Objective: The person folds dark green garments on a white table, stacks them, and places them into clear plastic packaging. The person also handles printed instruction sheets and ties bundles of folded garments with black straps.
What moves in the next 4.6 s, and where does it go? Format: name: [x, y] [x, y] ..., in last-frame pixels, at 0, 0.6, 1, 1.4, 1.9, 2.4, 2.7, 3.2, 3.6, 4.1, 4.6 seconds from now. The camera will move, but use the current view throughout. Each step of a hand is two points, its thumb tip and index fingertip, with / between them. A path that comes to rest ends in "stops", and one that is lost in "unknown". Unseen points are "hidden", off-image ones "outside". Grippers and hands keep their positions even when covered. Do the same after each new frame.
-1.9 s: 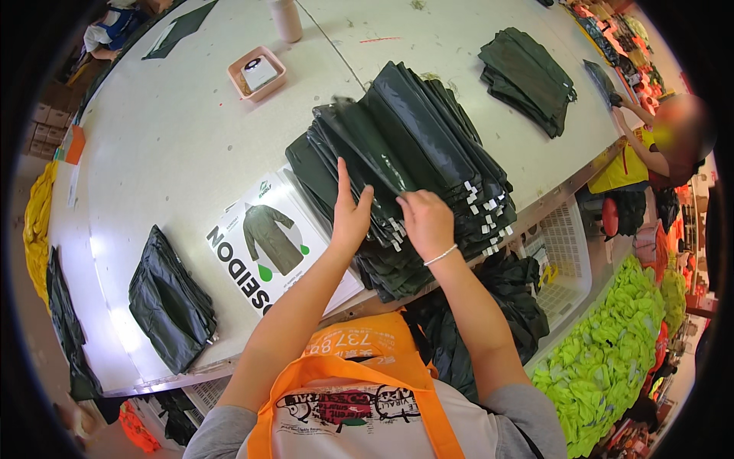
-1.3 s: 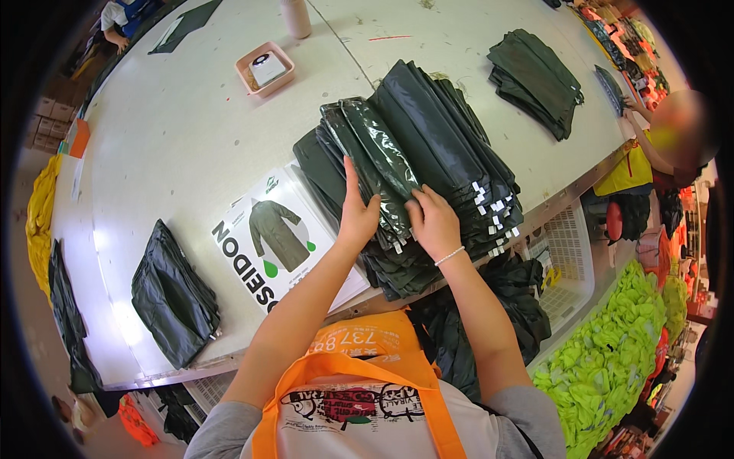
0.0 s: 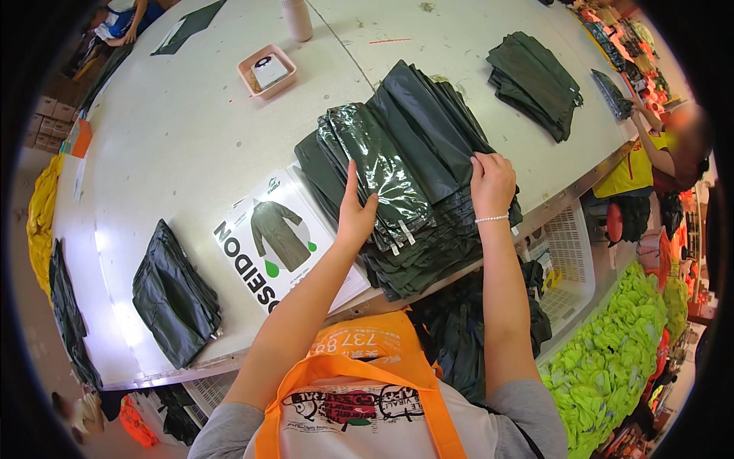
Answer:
bunch of dark green pouches with clear fronts: [376, 170] [365, 162] [371, 170] [352, 172] [157, 292] [167, 297] [185, 304] [178, 299] stops
bunch of dark green pouches with clear fronts: hidden hidden hidden hidden hidden [400, 173] [400, 173] [403, 169] [391, 171] [393, 160] [376, 166]
left hand: [375, 197]/[351, 162] [370, 196]/[337, 162] [371, 197]/[347, 160] [379, 187]/[339, 168] [127, 290]/[106, 254] [179, 302]/[165, 270] [193, 257]/[174, 225] [416, 189]/[378, 149] [388, 211]/[386, 159] [408, 184]/[401, 161] [388, 189]/[366, 149]
right hand: [471, 160]/[474, 155] [398, 205]/[401, 202] [472, 168]/[479, 162] [384, 226]/[390, 213] [457, 184]/[453, 180] [451, 189]/[452, 181] [469, 188]/[482, 170] [434, 211]/[437, 205] [469, 191]/[475, 183] [419, 210]/[426, 202] [413, 211]/[415, 200]

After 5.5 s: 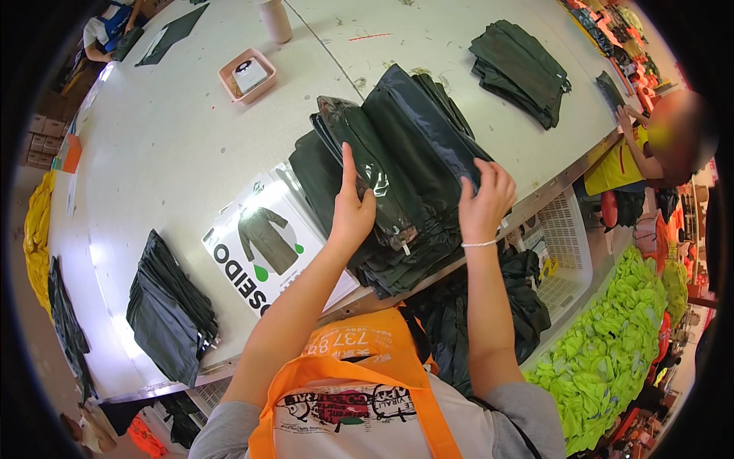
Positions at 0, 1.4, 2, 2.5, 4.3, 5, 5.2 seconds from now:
left hand: [370, 195]/[345, 146] [376, 194]/[365, 147] [375, 195]/[359, 146] [377, 182]/[360, 153] [373, 198]/[350, 157] stops
right hand: [462, 180]/[471, 167] [463, 167]/[472, 155] [476, 168]/[485, 154] [394, 214]/[403, 205] [425, 200]/[427, 200] [439, 190]/[442, 181] [388, 218]/[392, 213]

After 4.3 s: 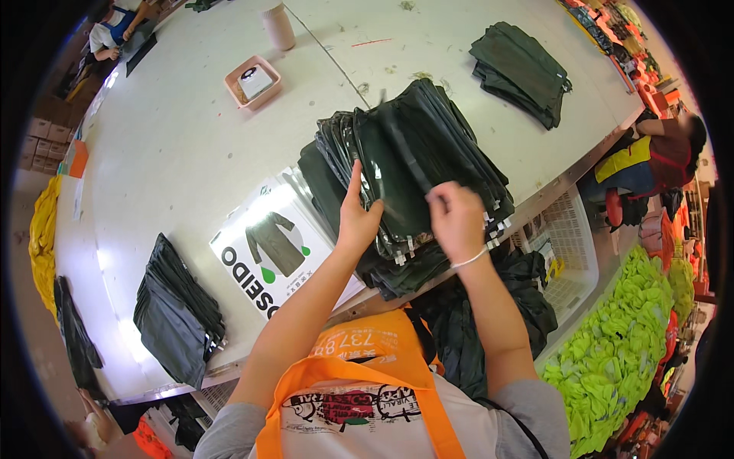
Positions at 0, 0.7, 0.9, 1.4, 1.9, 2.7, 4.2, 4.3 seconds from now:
left hand: [379, 200]/[355, 160] [382, 199]/[356, 161] [382, 195]/[355, 161] [379, 199]/[351, 161] [382, 206]/[345, 163] [380, 208]/[340, 169] [377, 205]/[352, 171] [377, 203]/[355, 172]
right hand: [429, 201]/[431, 201] [443, 191]/[446, 183] [394, 220]/[397, 215] [442, 202]/[450, 183] [456, 195]/[467, 177] [476, 187]/[490, 171] [472, 181]/[478, 171] [463, 184]/[467, 176]

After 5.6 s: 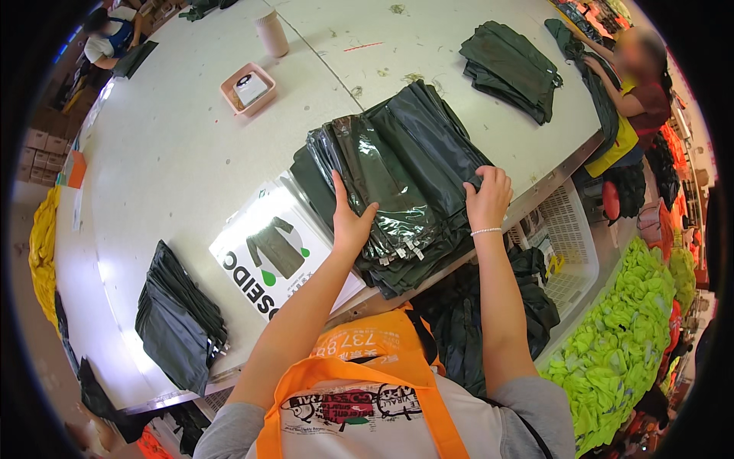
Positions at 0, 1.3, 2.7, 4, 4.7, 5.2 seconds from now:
bunch of dark green pouches with clear fronts: [372, 187] [355, 181] [189, 315] [180, 315] stops
bunch of dark green pouches with clear fronts: hidden hidden [402, 179] [389, 165] [382, 174] [374, 176]
left hand: [374, 206]/[331, 170] [369, 200]/[327, 168] [202, 276]/[177, 243] [387, 173]/[391, 138] [376, 180]/[361, 149] [368, 180]/[348, 145]
right hand: [470, 183]/[476, 175] [382, 228]/[384, 220] [475, 184]/[485, 178] [449, 181]/[453, 171] [464, 178]/[469, 165] [425, 199]/[432, 180]

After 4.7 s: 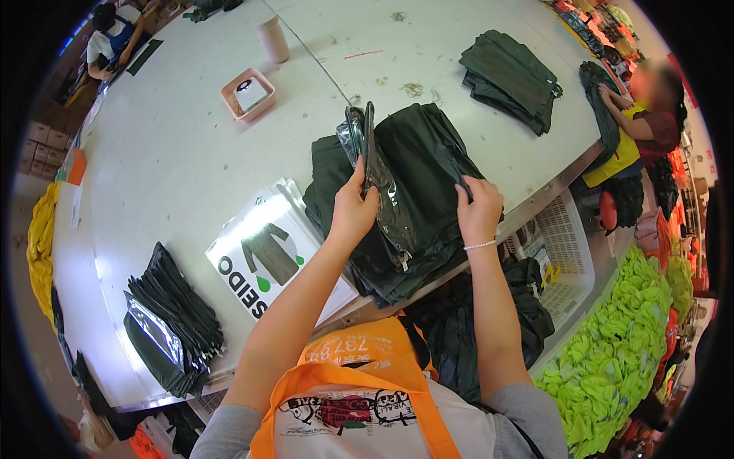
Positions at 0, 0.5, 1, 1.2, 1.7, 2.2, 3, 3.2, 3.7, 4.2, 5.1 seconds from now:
bunch of dark green pouches with clear fronts: [378, 184] [370, 185] [366, 185] [375, 189] [368, 182] [373, 192] [373, 197] [373, 196] [374, 201] [363, 196] [359, 204]
left hand: [371, 190]/[358, 159] [363, 190]/[344, 155] [378, 187]/[363, 156] [366, 193]/[347, 154] [389, 194]/[376, 164] [373, 209]/[367, 163] [369, 207]/[355, 171] [372, 207]/[363, 171] [369, 215]/[357, 168] [374, 208]/[361, 177] [350, 203]/[323, 153]
right hand: [459, 190]/[465, 177] [419, 210]/[426, 192] [398, 229]/[399, 219] [432, 201]/[437, 195] [396, 229]/[394, 221] [466, 188]/[470, 179] [447, 193]/[455, 183] [446, 201]/[451, 196] [461, 191]/[470, 174] [387, 239]/[390, 230] [402, 208]/[405, 210]

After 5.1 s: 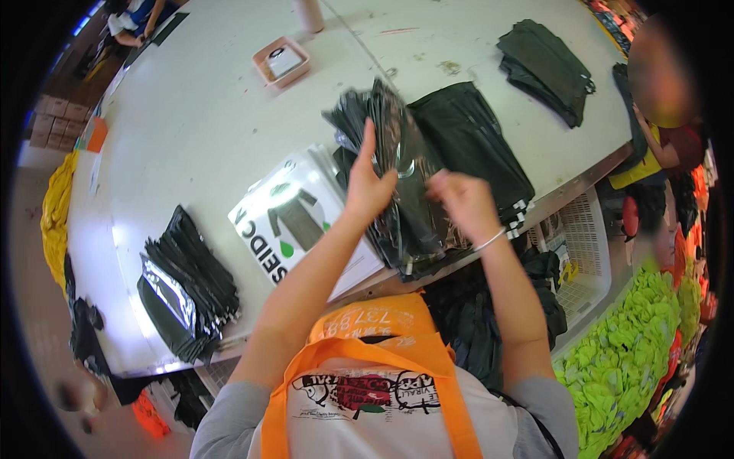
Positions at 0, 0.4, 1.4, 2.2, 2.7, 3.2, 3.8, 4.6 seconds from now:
bunch of dark green pouches with clear fronts: [396, 172] [165, 265] [199, 272] [199, 272] [199, 272] [199, 272] [199, 272] hidden
thick stack of dark green pouches: [470, 155] [470, 155] [435, 181] [422, 191] [414, 192] [403, 179] [423, 203] [417, 198]
left hand: [387, 170]/[364, 118] [91, 294]/[57, 255] [267, 244]/[249, 214] [382, 202]/[393, 213] [407, 203]/[400, 214] [418, 199]/[412, 211] [406, 195]/[380, 153] [421, 193]/[428, 174]
right hand: [439, 181]/[441, 184] [474, 178]/[476, 169] [494, 174]/[499, 176] [399, 224]/[418, 204] [458, 203]/[462, 183] [433, 214]/[450, 194] [475, 234]/[487, 220] [386, 316]/[383, 315]

